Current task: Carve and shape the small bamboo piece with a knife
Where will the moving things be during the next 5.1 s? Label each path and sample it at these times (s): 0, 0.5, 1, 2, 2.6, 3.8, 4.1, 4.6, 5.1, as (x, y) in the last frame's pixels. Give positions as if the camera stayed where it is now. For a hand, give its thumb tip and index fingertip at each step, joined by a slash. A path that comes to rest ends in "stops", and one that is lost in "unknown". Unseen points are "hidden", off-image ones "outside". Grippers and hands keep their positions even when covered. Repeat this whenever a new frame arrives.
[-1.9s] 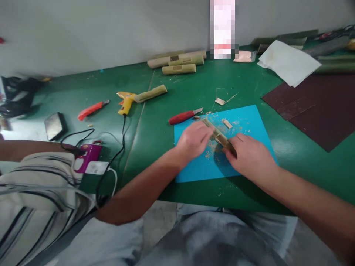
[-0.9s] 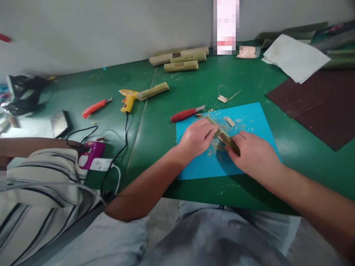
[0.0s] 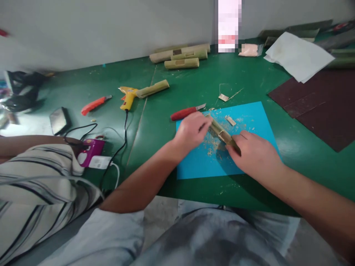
small dark piece of sandpaper: (202, 127) (203, 132) (201, 126) (205, 135) (199, 125) (199, 125) hidden hidden hidden

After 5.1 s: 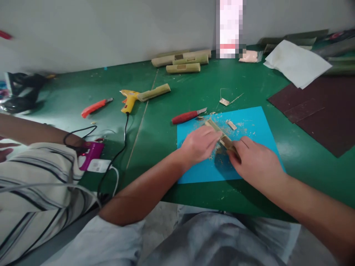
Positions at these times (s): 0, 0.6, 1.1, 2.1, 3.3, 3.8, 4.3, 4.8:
small carved bamboo piece: (224, 140) (224, 140) (224, 139) (229, 144) stops
left hand: (217, 136)/(221, 135) (218, 136)/(221, 134) (218, 137)/(221, 135) (218, 147)/(221, 145) (221, 150)/(223, 147) (222, 151)/(222, 149) (222, 151)/(224, 149) (220, 153)/(222, 151)
right hand: (232, 148)/(235, 152) (232, 149)/(235, 153) (233, 148)/(236, 152) (242, 148)/(234, 144) (240, 148)/(234, 144) stops

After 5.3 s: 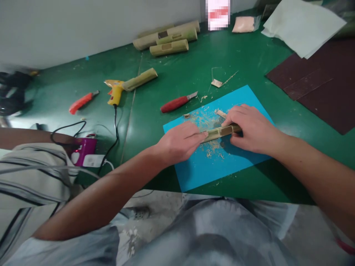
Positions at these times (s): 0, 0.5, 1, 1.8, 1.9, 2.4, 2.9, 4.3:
small carved bamboo piece: (220, 133) (222, 120) (224, 121) (222, 123) (223, 125) (222, 123) (225, 125) (223, 122)
small dark piece of sandpaper: hidden (182, 78) (195, 110) (198, 114) (199, 115) (201, 117) (197, 116) (196, 110)
left hand: (207, 139)/(210, 136) (199, 62)/(202, 67) (206, 104)/(211, 102) (213, 114)/(214, 117) (214, 116)/(215, 118) (211, 113)/(214, 114) (209, 111)/(212, 106) (204, 107)/(207, 103)
right hand: (234, 134)/(226, 130) (237, 125)/(230, 118) (229, 132)/(230, 126) (227, 135)/(230, 134) (227, 135)/(230, 134) (227, 134)/(231, 133) (229, 133)/(233, 133) (228, 134)/(232, 129)

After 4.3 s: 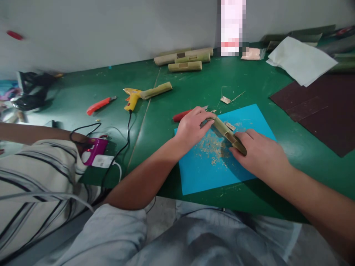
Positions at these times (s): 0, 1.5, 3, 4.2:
small carved bamboo piece: (229, 135) (229, 137) (225, 143) (224, 143)
small dark piece of sandpaper: (205, 123) hidden (197, 150) hidden
left hand: (212, 120)/(216, 117) (221, 126)/(222, 128) (208, 146)/(214, 144) (214, 146)/(216, 147)
right hand: (233, 147)/(237, 142) (233, 145)/(233, 141) (230, 145)/(229, 140) (228, 145)/(228, 141)

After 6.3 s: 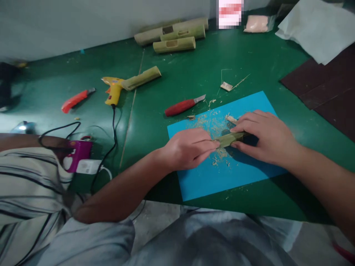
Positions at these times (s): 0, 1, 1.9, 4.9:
left hand: (214, 150)/(218, 147) (218, 147)/(215, 146) (215, 149)/(221, 145) (222, 147)/(221, 148)

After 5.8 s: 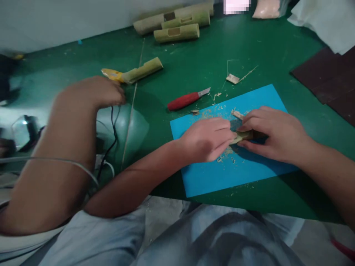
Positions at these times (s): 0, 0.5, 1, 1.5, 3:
small carved bamboo piece: (241, 137) (235, 138) stops

